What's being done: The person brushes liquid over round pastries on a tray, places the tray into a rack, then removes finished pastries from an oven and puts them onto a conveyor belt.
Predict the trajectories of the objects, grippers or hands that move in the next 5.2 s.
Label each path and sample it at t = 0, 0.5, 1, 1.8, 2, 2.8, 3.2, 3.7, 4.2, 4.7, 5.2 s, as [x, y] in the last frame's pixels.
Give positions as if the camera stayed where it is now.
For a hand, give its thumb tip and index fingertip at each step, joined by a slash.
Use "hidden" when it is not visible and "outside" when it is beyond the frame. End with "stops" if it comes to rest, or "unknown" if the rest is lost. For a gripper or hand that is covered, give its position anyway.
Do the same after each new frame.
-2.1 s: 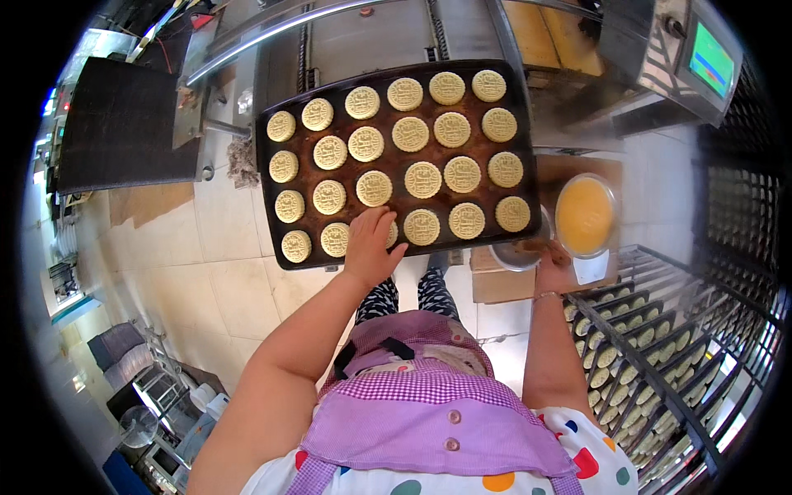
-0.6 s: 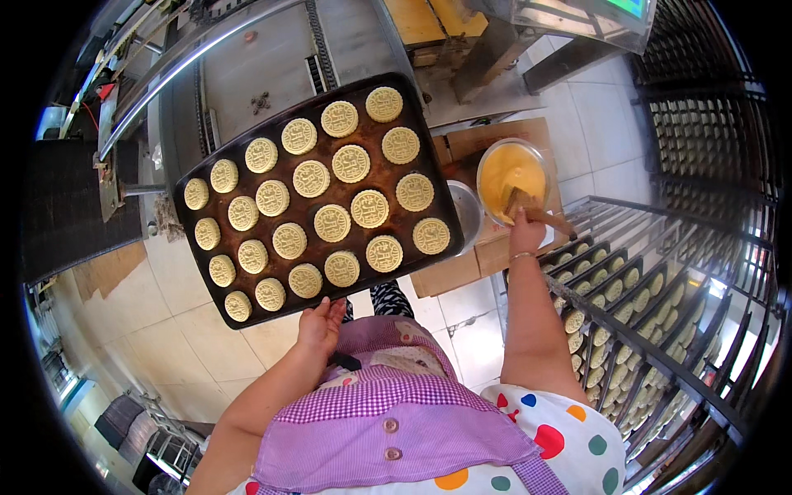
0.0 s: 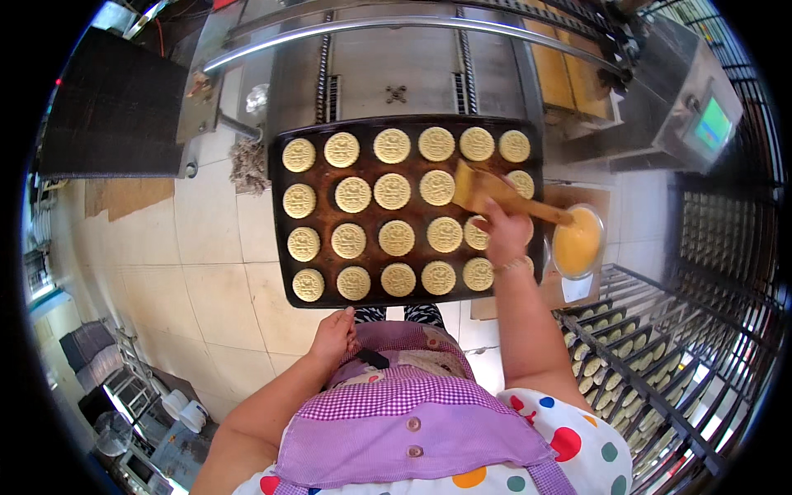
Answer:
wooden pastry brush: [501, 196] [531, 152] [429, 142] [529, 193] [469, 194] [578, 211] [598, 271] [584, 267] [544, 279] [525, 239] [421, 230]
left hand: [350, 312]/[353, 327] [319, 323]/[320, 321] [312, 322]/[312, 318] [319, 323]/[318, 318] [329, 323]/[328, 317] [383, 337]/[392, 328] [407, 327]/[411, 326] [402, 333]/[401, 328] [366, 339]/[367, 333] [317, 343]/[320, 338] [300, 334]/[301, 329]
right hand: [489, 202]/[502, 180] [515, 148]/[522, 140] [416, 142]/[427, 127] [506, 193]/[520, 189] [448, 201]/[457, 190] [564, 209]/[572, 198] [592, 264]/[598, 262] [575, 260]/[588, 254] [534, 283]/[555, 265] [507, 236]/[527, 225] [405, 232]/[423, 216]

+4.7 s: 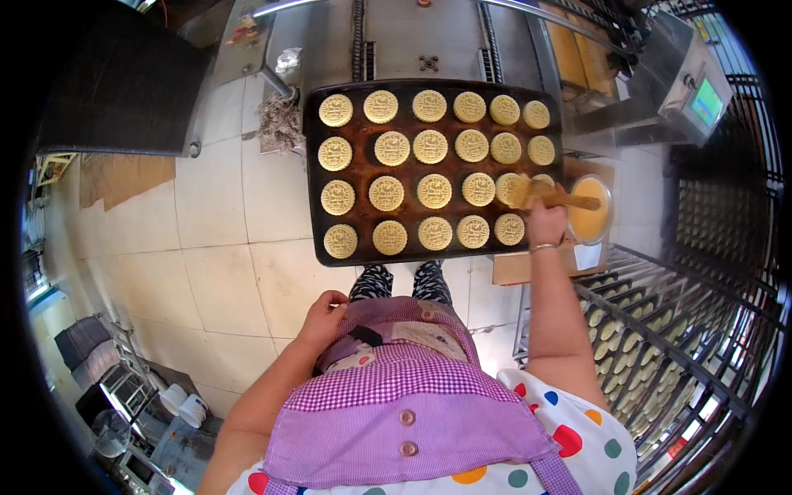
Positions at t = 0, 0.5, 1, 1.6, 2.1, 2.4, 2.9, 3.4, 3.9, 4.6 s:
wooden pastry brush: [548, 196] [454, 184] [404, 234] [459, 243] [533, 235] [581, 234] [326, 223] [319, 83] [377, 143] [552, 129]
left hand: [344, 307]/[346, 302] [324, 298]/[325, 293] [319, 299]/[319, 294] [333, 295]/[332, 289] [356, 299]/[352, 288] [359, 306]/[354, 295] [323, 310]/[318, 301] [313, 316]/[309, 309] [334, 307]/[330, 301] [386, 255]/[381, 251]
right hand: [533, 192]/[548, 183] [440, 185]/[455, 172] [390, 241]/[399, 233] [440, 249]/[452, 227] [517, 236]/[527, 223] [571, 237]/[578, 226] [328, 244]/[334, 229] [329, 96]/[328, 84] [381, 156]/[388, 147] [541, 138]/[547, 136]

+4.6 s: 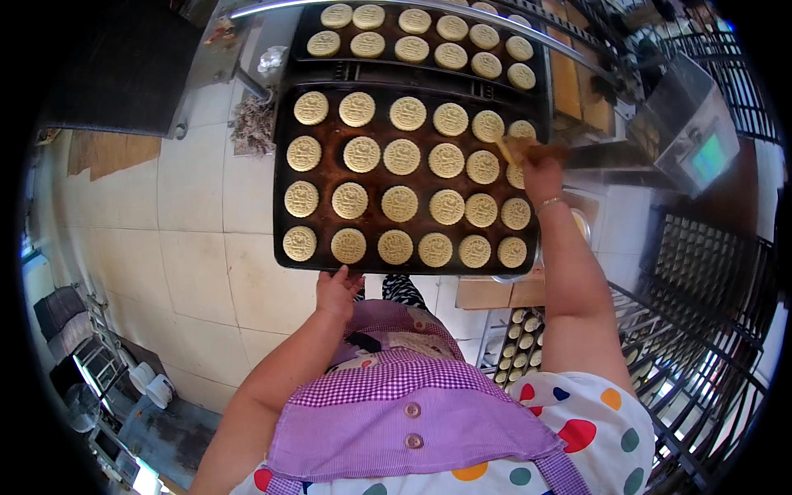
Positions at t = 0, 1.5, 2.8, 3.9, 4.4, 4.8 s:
black baking tray of round pastries: [406, 179] [400, 181] [400, 181] [405, 222] [417, 349] [430, 353]
wooden pastry brush: [530, 152] [351, 257] [543, 268] [507, 258] stops
left hand: [346, 268]/[341, 263] [267, 285]/[270, 284] [243, 247]/[239, 250] [253, 235]/[277, 233] [331, 341]/[341, 318] [408, 318]/[412, 308]
right hand: [517, 161]/[523, 159] [342, 268]/[347, 264] [533, 266]/[537, 259] [520, 297]/[501, 296] [442, 420]/[421, 409] [429, 420]/[410, 414]

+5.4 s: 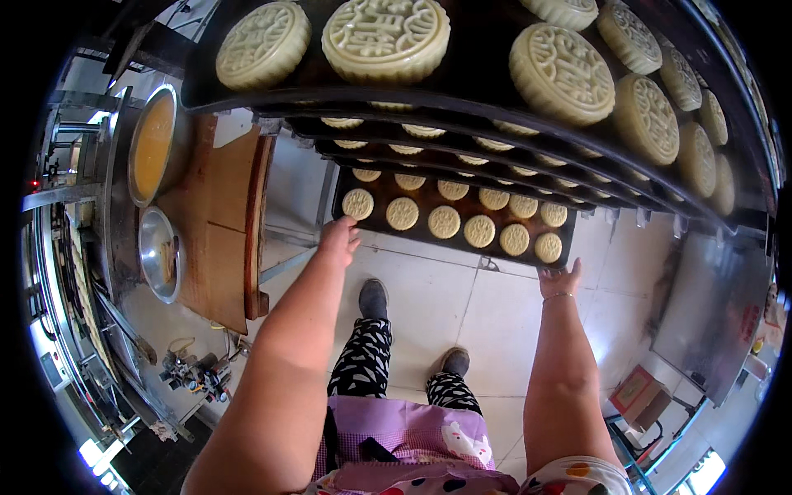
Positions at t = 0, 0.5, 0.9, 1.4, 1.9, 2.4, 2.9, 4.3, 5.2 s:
left hand: [351, 220]/[349, 217] [372, 319]/[375, 297] [309, 447]/[309, 437] outside/[324, 492] outside outside outside unknown
right hand: [579, 259]/[558, 252] [519, 295]/[508, 288] [506, 404]/[492, 400] [505, 412]/[503, 405] [300, 463]/[300, 450] [219, 457]/[220, 447] [146, 456]/[147, 451] [109, 452]/[109, 451] unknown

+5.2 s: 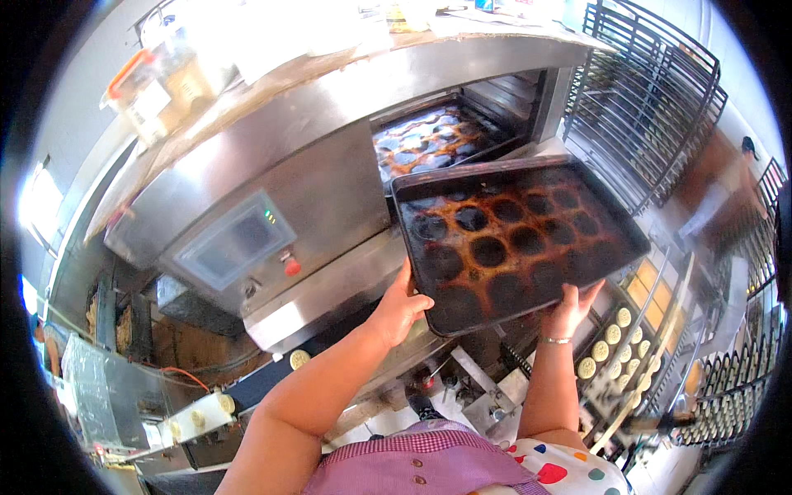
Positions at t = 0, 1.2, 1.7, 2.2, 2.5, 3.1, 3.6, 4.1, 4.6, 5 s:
empty dark baking tray: [510, 243] [432, 128] [432, 128] [432, 128] [432, 128] [432, 128] hidden hidden hidden hidden
empty dark baking tray: outside outside outside outside outside [467, 410] [478, 159] [435, 115] [422, 121] [422, 121]
left hand: [430, 306]/[423, 256] [254, 474]/[235, 458] unknown
right hand: [568, 286]/[598, 266] [363, 360]/[357, 352] outside outside outside [563, 383]/[600, 340] [557, 193]/[578, 182] [433, 129]/[461, 126] [339, 375]/[338, 373] outside

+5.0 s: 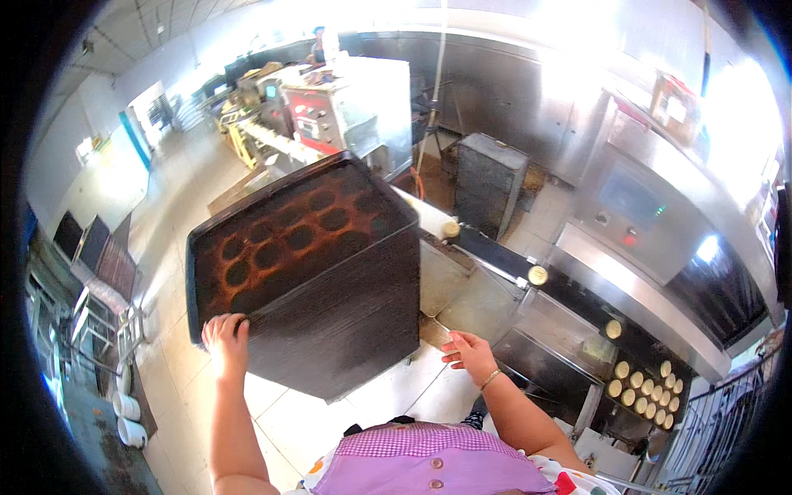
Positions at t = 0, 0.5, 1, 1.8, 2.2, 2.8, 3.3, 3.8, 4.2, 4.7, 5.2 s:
empty dark baking tray: [297, 241] [299, 277] [485, 312] [728, 323] [726, 276] hidden hidden hidden hidden hidden hidden
empty dark baking tray: hidden [251, 239] [251, 239] [251, 239] [251, 239] [251, 239] [251, 239] [270, 270] [394, 327] [666, 342] [724, 320]
left hand: [244, 327]/[240, 319] [225, 366]/[219, 364] [273, 400]/[287, 338] [691, 313]/[701, 288] [664, 305]/[668, 290] [583, 297]/[587, 272] [249, 328]/[244, 319] [225, 332]/[221, 332] [209, 399]/[210, 357] [590, 349]/[598, 310] [690, 306]/[699, 285]
right hand: [456, 336]/[450, 337] [407, 315]/[393, 308] [560, 375]/[564, 353] [718, 390]/[729, 398] [719, 271]/[726, 292] [660, 295]/[659, 292] [505, 331]/[501, 328] [390, 304]/[383, 299] [482, 350]/[482, 342] [656, 404]/[680, 410] [726, 375]/[735, 385]

